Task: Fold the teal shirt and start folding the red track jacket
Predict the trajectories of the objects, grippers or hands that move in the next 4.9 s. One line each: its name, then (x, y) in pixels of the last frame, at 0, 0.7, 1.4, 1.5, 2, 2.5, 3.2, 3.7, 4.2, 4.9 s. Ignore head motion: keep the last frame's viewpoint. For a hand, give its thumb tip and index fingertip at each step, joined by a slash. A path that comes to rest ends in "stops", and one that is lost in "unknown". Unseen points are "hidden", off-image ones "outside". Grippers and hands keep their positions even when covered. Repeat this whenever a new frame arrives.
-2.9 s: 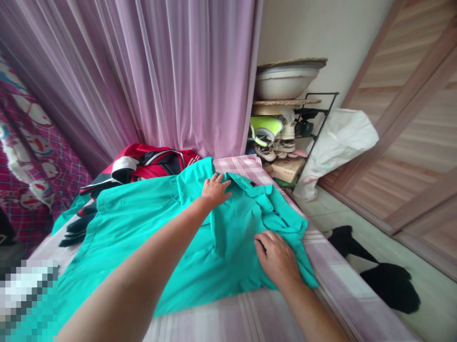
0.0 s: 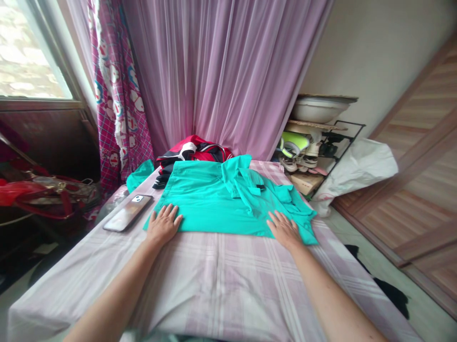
left hand: (182, 216)/(180, 207) (179, 217)/(177, 207) (160, 224)/(168, 219) (155, 223)/(164, 219) (162, 234)/(161, 231) (188, 222)/(187, 209) (192, 214)/(187, 205) (204, 219)/(202, 209) (202, 219)/(200, 210) (213, 214)/(212, 208)
right hand: (270, 222)/(269, 213) (245, 219)/(246, 209) (287, 230)/(276, 225) (290, 230)/(279, 226) (285, 242)/(279, 237) (239, 220)/(241, 209) (245, 220)/(245, 211) (258, 199)/(260, 196) (254, 193)/(251, 194) (263, 210)/(262, 214)

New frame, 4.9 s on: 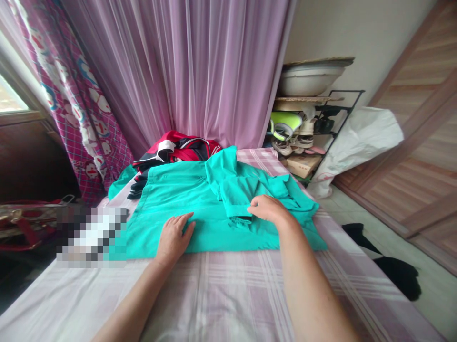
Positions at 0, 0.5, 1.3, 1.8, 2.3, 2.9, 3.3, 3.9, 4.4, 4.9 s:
left hand: (194, 222)/(194, 214) (229, 216)/(224, 208) (227, 216)/(225, 208) (215, 206)/(213, 212) (214, 204)/(213, 210) (219, 210)/(221, 211) (218, 209)/(218, 211) (210, 202)/(210, 209) (212, 203)/(211, 210) (214, 205)/(215, 208)
right hand: (251, 210)/(251, 214) (243, 216)/(249, 220) (227, 209)/(229, 202) (229, 211)/(227, 201) (221, 207)/(224, 198) (219, 207)/(221, 198) (220, 209)/(219, 198) (220, 211)/(225, 213) stops

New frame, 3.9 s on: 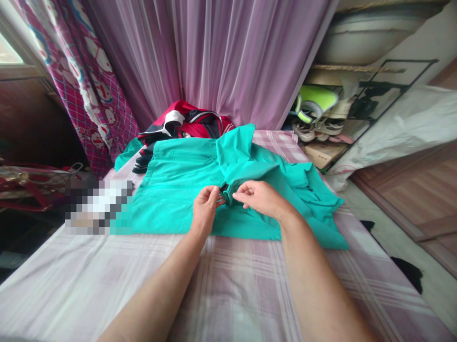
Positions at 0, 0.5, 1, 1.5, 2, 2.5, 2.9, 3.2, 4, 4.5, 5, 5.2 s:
teal shirt: (227, 187) (227, 187) (226, 187) (226, 188) (224, 186) (221, 189) (219, 189) (221, 189) (226, 190) (221, 190) (216, 187) (216, 187)
left hand: (221, 186)/(219, 193) (223, 187)/(220, 194) (225, 188)/(225, 192) (232, 197)/(238, 189) (225, 192)/(222, 185) (236, 210)/(237, 191) (229, 213)/(231, 199) (192, 216)/(193, 202) (147, 211)/(143, 200) (170, 218)/(170, 204) stops
right hand: (231, 196)/(236, 198) (231, 195)/(236, 201) (232, 197)/(232, 199) (234, 193)/(236, 200) (245, 181)/(250, 192) (263, 177)/(262, 186) (266, 206)/(264, 197) (281, 216)/(280, 204) (273, 219)/(274, 209) (246, 224)/(248, 209) (297, 225)/(295, 211) (285, 218)/(286, 208)

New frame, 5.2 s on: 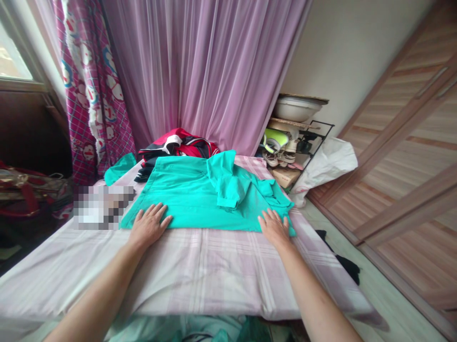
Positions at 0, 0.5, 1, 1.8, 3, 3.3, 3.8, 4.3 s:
teal shirt: (208, 194) (211, 194) (215, 196) (217, 197) (217, 196) stops
left hand: (169, 218)/(169, 206) (170, 218)/(168, 207) (184, 220)/(186, 213) (179, 213)/(178, 204) (164, 213)/(164, 205) stops
right hand: (260, 217)/(260, 212) (251, 217)/(248, 210) (256, 218)/(255, 213) (257, 218)/(254, 213) (259, 218)/(256, 214) (248, 217)/(244, 213) (264, 216)/(261, 213) (243, 205)/(241, 202)

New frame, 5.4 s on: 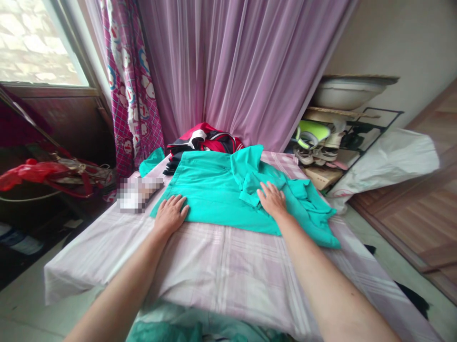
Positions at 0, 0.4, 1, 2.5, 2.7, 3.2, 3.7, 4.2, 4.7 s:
left hand: (187, 206)/(188, 198) (188, 206)/(187, 198) (219, 195)/(217, 189) (191, 160)/(190, 156) (191, 160)/(191, 158) (190, 144)/(188, 140) (204, 167)/(207, 161) (209, 164)/(208, 157) (208, 166)/(196, 153)
right hand: (260, 191)/(261, 185) (245, 182)/(246, 173) (242, 193)/(243, 187) stops

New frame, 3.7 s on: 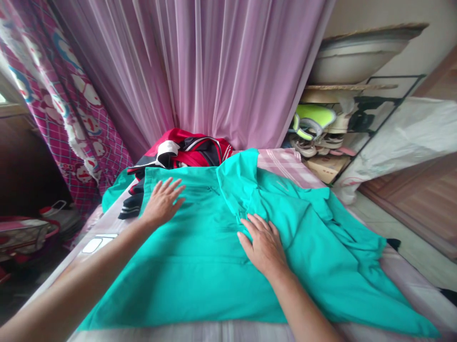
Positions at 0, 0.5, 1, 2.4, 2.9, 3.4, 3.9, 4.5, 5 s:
left hand: (182, 197)/(185, 185) (189, 190)/(187, 179) (189, 189)/(170, 173) (210, 259)/(207, 234) (281, 275)/(275, 250) (184, 221)/(191, 209) (126, 275)/(141, 254) (176, 255)/(180, 230) (196, 257)/(192, 236)
right hand: (241, 232)/(239, 221) (241, 232)/(239, 221) (241, 232)/(239, 221) (313, 263)/(305, 243) (317, 260)/(310, 246) (324, 257)/(336, 229) (342, 294)/(316, 264) (240, 253)/(233, 230) (255, 254)/(255, 232)

